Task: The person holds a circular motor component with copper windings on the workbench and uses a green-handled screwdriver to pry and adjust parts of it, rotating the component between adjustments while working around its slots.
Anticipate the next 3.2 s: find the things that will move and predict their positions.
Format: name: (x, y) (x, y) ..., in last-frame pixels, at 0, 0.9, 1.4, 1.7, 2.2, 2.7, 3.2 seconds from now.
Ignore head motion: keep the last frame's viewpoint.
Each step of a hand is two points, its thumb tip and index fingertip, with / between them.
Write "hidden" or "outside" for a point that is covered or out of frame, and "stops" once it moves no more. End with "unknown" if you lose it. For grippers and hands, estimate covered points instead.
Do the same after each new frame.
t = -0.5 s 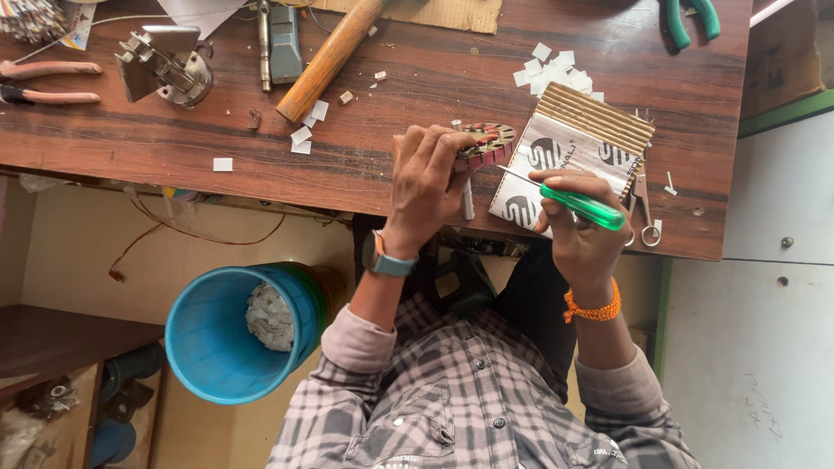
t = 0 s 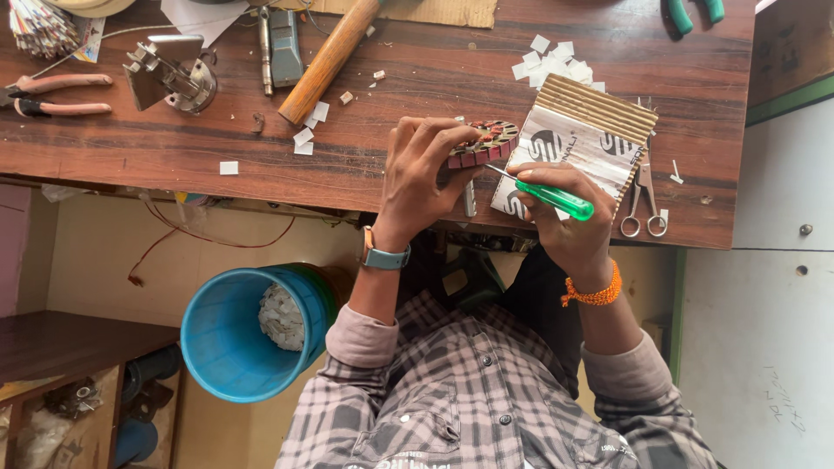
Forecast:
green-handled screwdriver: (542, 193) (579, 181) (578, 192) (539, 183) (524, 187) (535, 186) (645, 153)
right hand: (520, 188)/(525, 176) (565, 185)/(568, 169) (564, 196)/(567, 180) (515, 182)/(521, 165) (504, 184)/(504, 166) (507, 177)/(513, 167) (626, 160)/(632, 149)

